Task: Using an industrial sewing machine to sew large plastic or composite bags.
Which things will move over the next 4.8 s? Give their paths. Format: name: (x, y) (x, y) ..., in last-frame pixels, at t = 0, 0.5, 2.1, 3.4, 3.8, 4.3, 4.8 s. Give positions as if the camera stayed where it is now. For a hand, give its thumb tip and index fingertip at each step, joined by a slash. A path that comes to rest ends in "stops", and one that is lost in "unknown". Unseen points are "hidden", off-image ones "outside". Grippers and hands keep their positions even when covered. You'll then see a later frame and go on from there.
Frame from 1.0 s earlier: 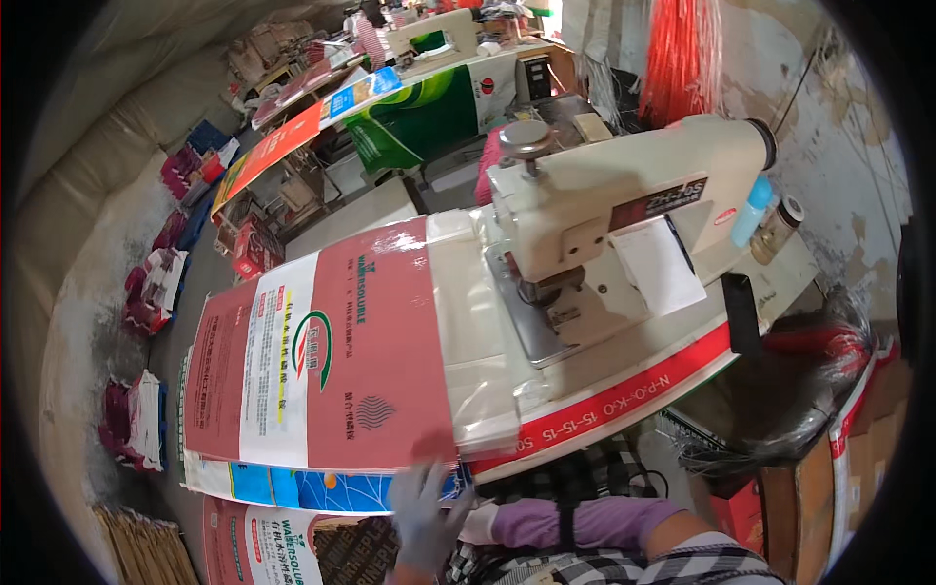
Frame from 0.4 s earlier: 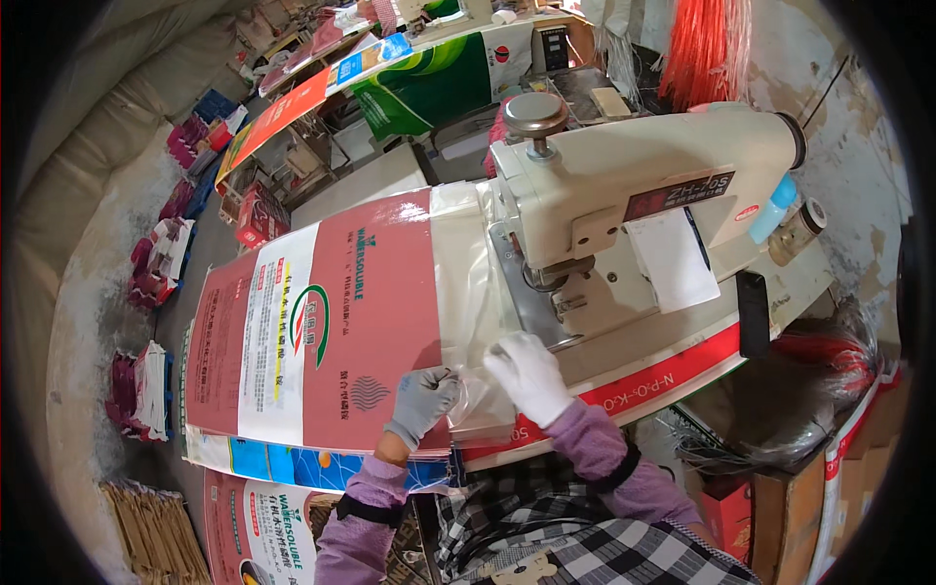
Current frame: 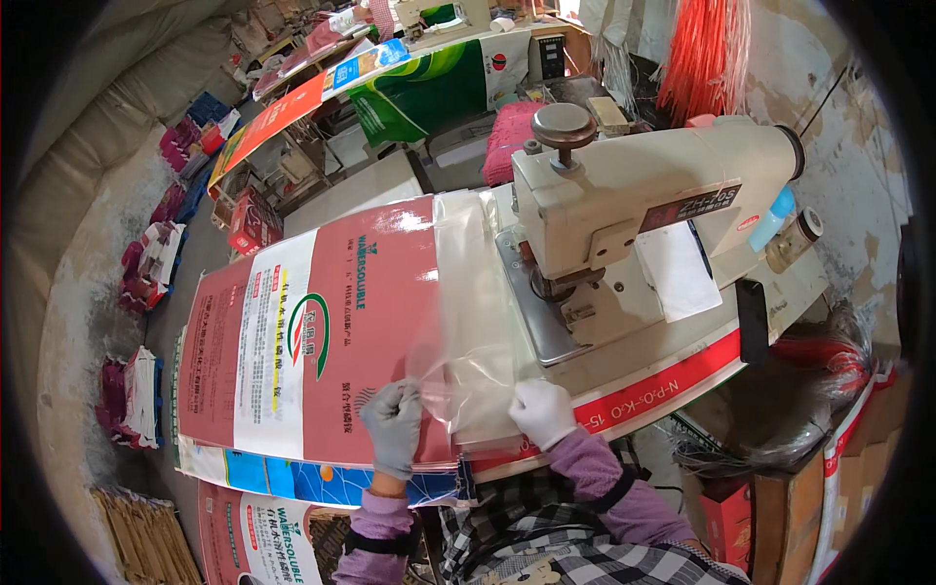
red and white printed bag with clear liner: (339, 333) (329, 340) (282, 450) (404, 283) (418, 374) (429, 360) (449, 320)
left hand: (409, 391)/(419, 396) (425, 414)/(410, 406) (126, 386)/(136, 372) (436, 409)/(426, 396) (530, 487)/(532, 471) (521, 505)/(526, 491) (435, 348)/(409, 346)
right hand: (509, 393)/(517, 395) (422, 427)/(423, 416) (364, 576)/(358, 564) (562, 349)/(558, 325) (541, 419)/(535, 385) (544, 438)/(557, 387) (525, 362)/(528, 349)

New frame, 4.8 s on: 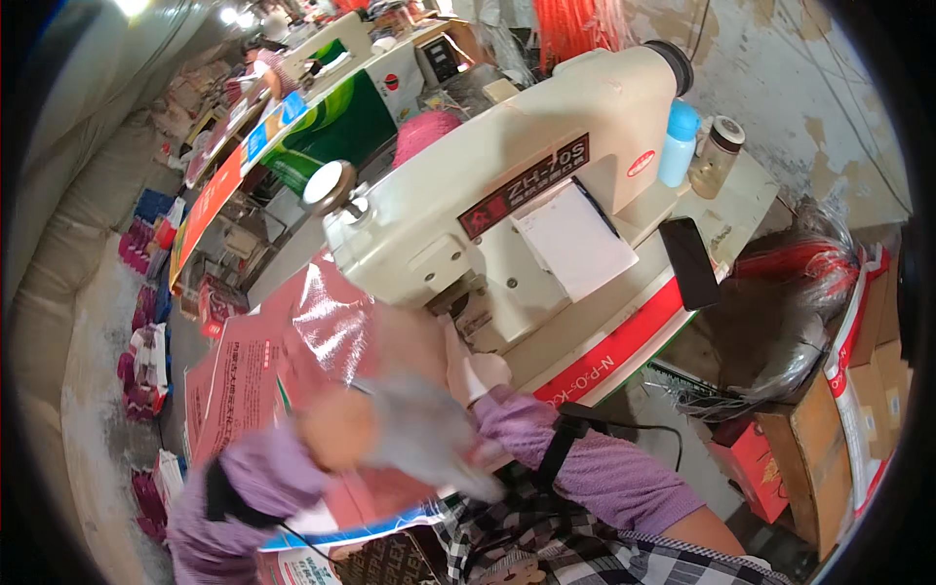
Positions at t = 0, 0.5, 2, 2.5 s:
red and white printed bag with clear liner: (366, 358) (380, 360) (296, 442) outside
left hand: (347, 392)/(324, 397) (426, 480)/(428, 473) (287, 554)/(292, 542) outside
right hand: (447, 376)/(449, 361) (468, 408)/(469, 351) (379, 506)/(369, 483) (394, 550)/(370, 548)

